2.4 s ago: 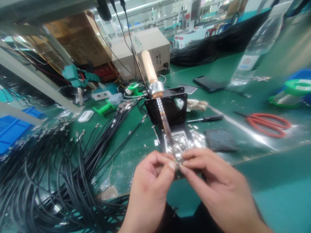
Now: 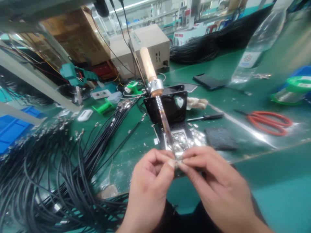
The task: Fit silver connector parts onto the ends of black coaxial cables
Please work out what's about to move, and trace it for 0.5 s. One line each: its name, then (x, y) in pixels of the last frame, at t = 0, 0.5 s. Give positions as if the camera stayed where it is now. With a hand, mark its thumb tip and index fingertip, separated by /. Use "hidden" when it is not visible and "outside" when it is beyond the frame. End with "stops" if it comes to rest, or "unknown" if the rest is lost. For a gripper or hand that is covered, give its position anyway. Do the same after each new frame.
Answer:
right hand: (185, 164)/(185, 170) (180, 156)/(183, 162)

